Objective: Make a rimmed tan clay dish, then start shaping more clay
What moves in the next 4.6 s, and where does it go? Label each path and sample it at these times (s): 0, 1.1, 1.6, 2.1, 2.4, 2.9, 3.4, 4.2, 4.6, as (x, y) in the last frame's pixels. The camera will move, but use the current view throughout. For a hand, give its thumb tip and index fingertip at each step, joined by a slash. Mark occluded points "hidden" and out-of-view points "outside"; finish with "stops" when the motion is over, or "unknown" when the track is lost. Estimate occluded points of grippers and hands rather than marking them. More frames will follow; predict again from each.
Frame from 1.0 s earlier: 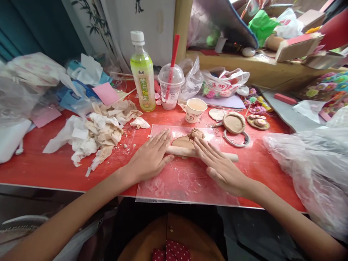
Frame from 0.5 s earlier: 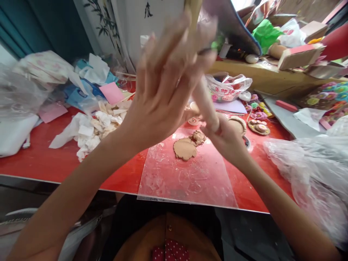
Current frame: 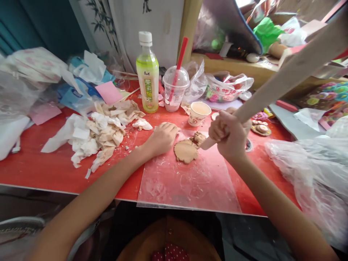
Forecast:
pale rolling pin: (277, 83) (254, 104) (231, 133) (225, 144) stops
left hand: (177, 135)/(180, 132) (179, 143)/(190, 140) (180, 142)/(191, 145) (172, 131)/(182, 131) (171, 138)/(175, 140) (172, 143)/(177, 147) (186, 144)/(186, 141) (191, 155)/(191, 148) (188, 158)/(186, 156)
right hand: (216, 115)/(225, 130) (245, 130)/(251, 135) (224, 134)/(226, 125) (216, 140)/(218, 137) (218, 137)/(220, 138) (211, 137)/(210, 144) (204, 143)/(200, 145) stops

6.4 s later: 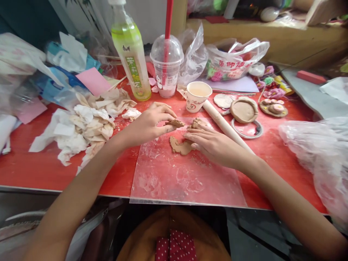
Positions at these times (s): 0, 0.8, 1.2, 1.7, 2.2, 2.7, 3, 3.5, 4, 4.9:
larger piece of tan clay: (180, 143) (182, 143) (191, 146) (191, 151) (188, 153) (181, 149) (186, 149) (181, 146) (175, 143) (174, 134)
left hand: (177, 128)/(180, 126) (177, 131)/(181, 131) (194, 153)/(200, 137) (185, 152)/(202, 151) (187, 153)/(194, 161) (182, 141)/(193, 139) (191, 157)/(198, 139) (191, 153)/(199, 148) (182, 154)/(188, 130) (179, 139)/(183, 125)
right hand: (194, 144)/(184, 137) (201, 132)/(196, 143) (220, 115)/(205, 123) (217, 118)/(205, 132) (218, 118)/(207, 136) (215, 120)/(204, 135) (215, 121)/(206, 136) (217, 121)/(207, 132) (214, 123)/(204, 135) (214, 125)/(208, 137)

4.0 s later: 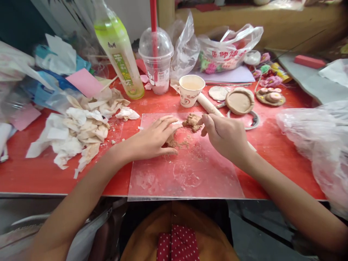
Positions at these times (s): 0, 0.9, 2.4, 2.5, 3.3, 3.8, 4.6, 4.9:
larger piece of tan clay: (171, 139) (170, 131) (168, 125) (169, 125) (162, 119) (158, 117) (151, 114) (153, 117)
left hand: (178, 150)/(183, 125) (174, 135)/(177, 121) (170, 129)/(175, 117) (170, 128)/(175, 117) (168, 126)/(169, 111) (159, 115)/(164, 106) (155, 111)/(159, 112) (157, 112)/(158, 114)
right hand: (206, 116)/(199, 129) (207, 118)/(203, 132) (201, 121)/(197, 129) (201, 121)/(196, 129) (201, 122)/(197, 129) (204, 121)/(198, 128) (201, 116)/(196, 135) (200, 117)/(195, 135)

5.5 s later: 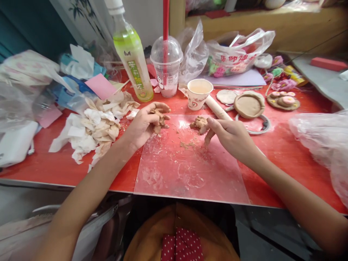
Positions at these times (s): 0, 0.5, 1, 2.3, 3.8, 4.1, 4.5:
larger piece of tan clay: (159, 120) (147, 124) (156, 106) (159, 118) (172, 120) (165, 119) (156, 126)
left hand: (159, 126)/(166, 107) (160, 120)/(152, 125) (167, 119)/(161, 92) (164, 116)/(172, 112) (182, 124)/(180, 109) (166, 131)/(172, 113) (164, 125)/(162, 129)
right hand: (208, 118)/(202, 136) (207, 120)/(201, 137) (206, 120)/(203, 138) (205, 122)/(200, 137) (203, 123)/(200, 141) stops

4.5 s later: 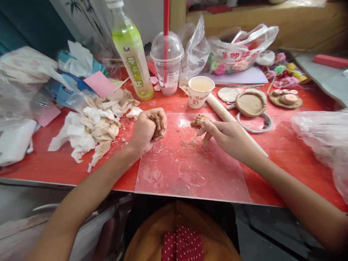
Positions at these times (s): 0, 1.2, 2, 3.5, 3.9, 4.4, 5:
larger piece of tan clay: (156, 125) (170, 131) (166, 116) (158, 128) (163, 129) (163, 126) (166, 126)
smaller rough lump of tan clay: (200, 122) (200, 122) (200, 122) (200, 122) (201, 122) (202, 125) (279, 80)
left hand: (165, 123)/(163, 127) (166, 137)/(178, 137) (162, 116)/(171, 112) (161, 130)/(164, 130) (162, 134)/(171, 131) (162, 131)/(170, 127) (167, 132)/(173, 126)
right hand: (204, 122)/(200, 139) (204, 122)/(198, 138) (202, 124)/(199, 140) (210, 118)/(203, 121) (200, 129)/(198, 117) (199, 130)/(195, 113) (263, 83)/(264, 76)

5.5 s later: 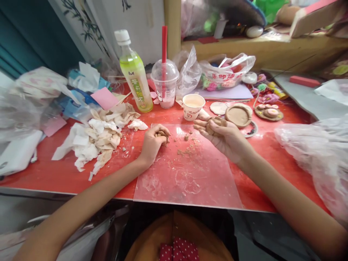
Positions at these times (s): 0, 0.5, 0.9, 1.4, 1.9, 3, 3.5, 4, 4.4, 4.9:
larger piece of tan clay: (162, 136) (169, 140) (163, 117) (161, 124) (160, 130) hidden hidden hidden hidden hidden
smaller rough lump of tan clay: (216, 125) (204, 130) (208, 122) (212, 118) (202, 129) (192, 142) (197, 137) stops
left hand: (165, 142)/(169, 137) (174, 146)/(177, 141) (172, 113)/(168, 106) (174, 133)/(173, 131) (184, 144)/(184, 140) (179, 130)/(184, 132) (178, 125)/(181, 126) (179, 127)/(181, 130) (179, 130)/(183, 120) (178, 130)/(180, 124)
right hand: (209, 122)/(202, 118) (200, 120)/(191, 120) (200, 115)/(194, 118) (204, 117)/(206, 114) (195, 127)/(196, 125) (198, 120)/(188, 133) (206, 115)/(186, 125) (205, 116)/(188, 125) stops

